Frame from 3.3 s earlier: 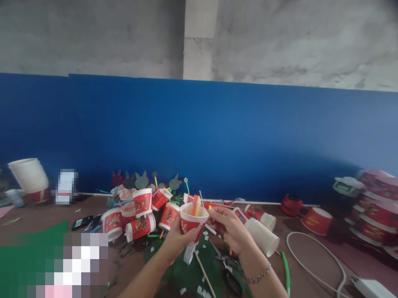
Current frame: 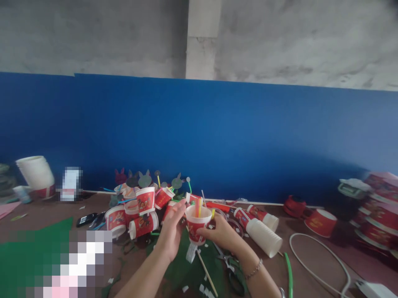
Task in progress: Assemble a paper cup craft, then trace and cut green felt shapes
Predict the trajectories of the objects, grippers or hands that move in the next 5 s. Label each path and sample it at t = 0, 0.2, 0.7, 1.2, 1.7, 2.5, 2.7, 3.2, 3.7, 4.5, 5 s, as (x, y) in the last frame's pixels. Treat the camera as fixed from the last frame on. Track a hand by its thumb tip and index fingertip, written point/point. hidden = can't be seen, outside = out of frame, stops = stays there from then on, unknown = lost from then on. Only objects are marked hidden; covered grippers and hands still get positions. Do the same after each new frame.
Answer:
red paper cup with orange and yellow straws: (198, 223) (203, 218) (201, 223) (197, 218) (202, 215) stops
small clear tape roll: (192, 253) (192, 253) (192, 253) (192, 254) (182, 248) (169, 239) (174, 243) (175, 243) (175, 243) (176, 248) (178, 268)
long wooden stick: (204, 266) (204, 266) (204, 266) (204, 266) (204, 266) (204, 266) (192, 256) (212, 261) (226, 262) (224, 257) (224, 257)
left hand: (184, 205)/(185, 199) (180, 205)/(182, 203) (180, 214)/(181, 210) (191, 237)/(185, 223) (183, 243)/(179, 230) (168, 239)/(169, 230) (172, 255)/(181, 237) (170, 259)/(179, 238) (170, 258)/(182, 239) (169, 247)/(172, 238) (180, 288)/(181, 254)
right hand: (199, 231)/(195, 217) (202, 224)/(202, 214) (200, 227)/(204, 215) (203, 214)/(207, 205) (209, 216)/(210, 206) outside/(174, 264) outside/(170, 274) outside/(183, 276) outside/(197, 266) (192, 263)/(185, 244) (200, 272)/(185, 253)

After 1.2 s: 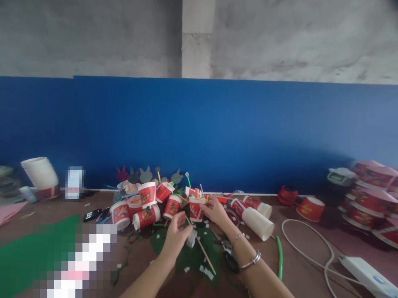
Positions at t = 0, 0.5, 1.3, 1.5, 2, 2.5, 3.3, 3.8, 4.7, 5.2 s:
small clear tape roll: (192, 238) (183, 234) (170, 228) (176, 231) (177, 232) (177, 232) (177, 236) (180, 253) stops
long wooden stick: (201, 247) (201, 247) (201, 247) (191, 236) (209, 242) (222, 243) (221, 240) stops
left hand: (191, 226)/(185, 214) (183, 231)/(180, 220) (170, 229)/(170, 221) (174, 243)/(182, 226) (173, 246)/(180, 227) (172, 245)/(182, 228) (171, 235)/(173, 227) (182, 270)/(182, 241) (182, 263)/(187, 244) (184, 261)/(188, 249)
right hand: (202, 205)/(205, 197) (207, 207)/(209, 199) (184, 279)/(176, 249) outside/(173, 257) outside/(185, 259) (201, 297)/(197, 250) (193, 248)/(186, 232) (200, 256)/(185, 240) (233, 212)/(226, 211) (211, 204)/(213, 203)

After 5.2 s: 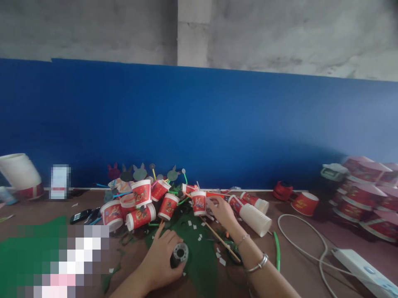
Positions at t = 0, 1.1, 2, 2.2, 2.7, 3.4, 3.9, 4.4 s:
red paper cup with orange and yellow straws: (199, 203) (157, 218) (153, 229) stops
small clear tape roll: (180, 252) (176, 258) (180, 250) (181, 251) (188, 262) (192, 271) (190, 268) (190, 267)
long wooden stick: (221, 240) (221, 240) (221, 240) (221, 240) (221, 240) (221, 240) (200, 221) (203, 227)
dark green felt piece: (199, 252) (199, 252) (197, 247) (197, 249) (201, 258) (208, 277) stops
left hand: (182, 261)/(185, 248) (179, 262)/(187, 241) (180, 259)/(182, 240) (180, 261)/(182, 238) (191, 277)/(191, 251) (195, 290)/(196, 261) (193, 291)/(194, 253) (179, 240)/(183, 246)
right hand: (209, 201)/(210, 199) (153, 222)/(171, 197) (191, 207)/(193, 202) (189, 208)/(190, 202) (196, 209)/(194, 213) (192, 214)/(197, 207) (208, 228)/(202, 214) (209, 215)/(203, 210)

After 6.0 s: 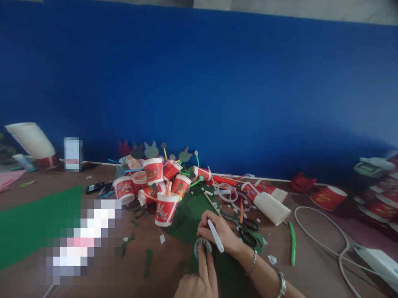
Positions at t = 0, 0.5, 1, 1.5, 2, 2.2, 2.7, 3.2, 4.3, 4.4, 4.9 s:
white marker pen: (215, 235) (207, 215) (191, 220) (192, 219) (190, 219) (190, 219) (190, 219) (199, 215) (237, 256) (239, 261) (257, 270)
right hand: (198, 232)/(206, 227) (196, 226)/(196, 227) (188, 229)/(189, 233) (188, 228)/(190, 232) (187, 230)/(190, 234) (187, 231)/(191, 235) (188, 229)/(191, 233) (195, 223)/(196, 228) (219, 249)/(222, 257) (220, 253)/(222, 261) (229, 249)/(221, 251)

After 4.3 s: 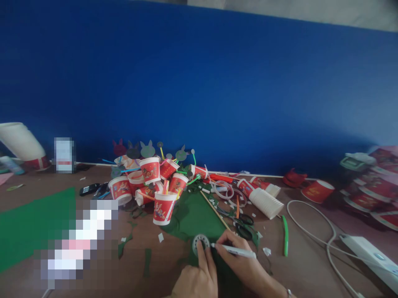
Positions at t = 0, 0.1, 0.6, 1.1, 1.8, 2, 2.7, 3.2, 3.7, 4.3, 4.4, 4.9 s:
white marker pen: (234, 250) (236, 255) (253, 262) (216, 252) (213, 249) (213, 249) (199, 297) (178, 282) (176, 273) (185, 288) (190, 293) (222, 292)
left hand: (199, 267)/(207, 248) (200, 268)/(209, 247) (203, 270)/(208, 249) (202, 268)/(208, 247) (203, 249)/(199, 246) (205, 250)/(200, 253) (212, 254)/(200, 248) (208, 258)/(201, 247) (210, 262)/(201, 247) (209, 257)/(201, 247) stops
right hand: (217, 244)/(220, 251) (218, 248)/(220, 256) (226, 243)/(218, 246) (212, 253)/(202, 241) (213, 259)/(204, 238) (211, 258)/(204, 238) (206, 294)/(196, 291) (186, 277)/(182, 272) (186, 268)/(182, 265) (194, 285)/(187, 277) (197, 289)/(188, 280) (210, 287)/outside

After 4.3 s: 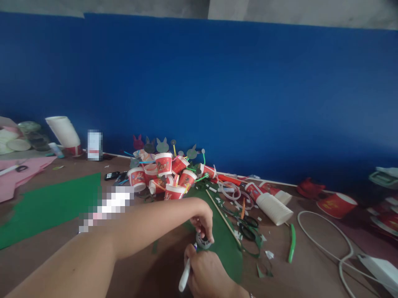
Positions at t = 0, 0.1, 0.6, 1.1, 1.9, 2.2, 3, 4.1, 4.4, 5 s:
small clear tape roll: (203, 240) (204, 240) (204, 240) (204, 240) (199, 222) (200, 225) (203, 232) stops
white marker pen: (187, 271) (191, 275) (220, 278) (237, 245) (232, 232) (229, 224) (227, 223) (217, 219) (215, 217) (200, 213)
left hand: (211, 248)/(204, 237) (212, 248)/(204, 238) (214, 249)/(204, 238) (212, 251)/(203, 237) (198, 232)/(198, 209) (199, 232)/(200, 208) (202, 244)/(204, 229) stops
right hand: (195, 269)/(189, 262) (197, 273)/(190, 264) (209, 272)/(210, 282) (223, 248)/(229, 256) (216, 223)/(218, 232) (215, 219)/(216, 221) (216, 216)/(213, 219) (208, 219)/(209, 227) (207, 219)/(208, 226) (200, 219)/(202, 223)

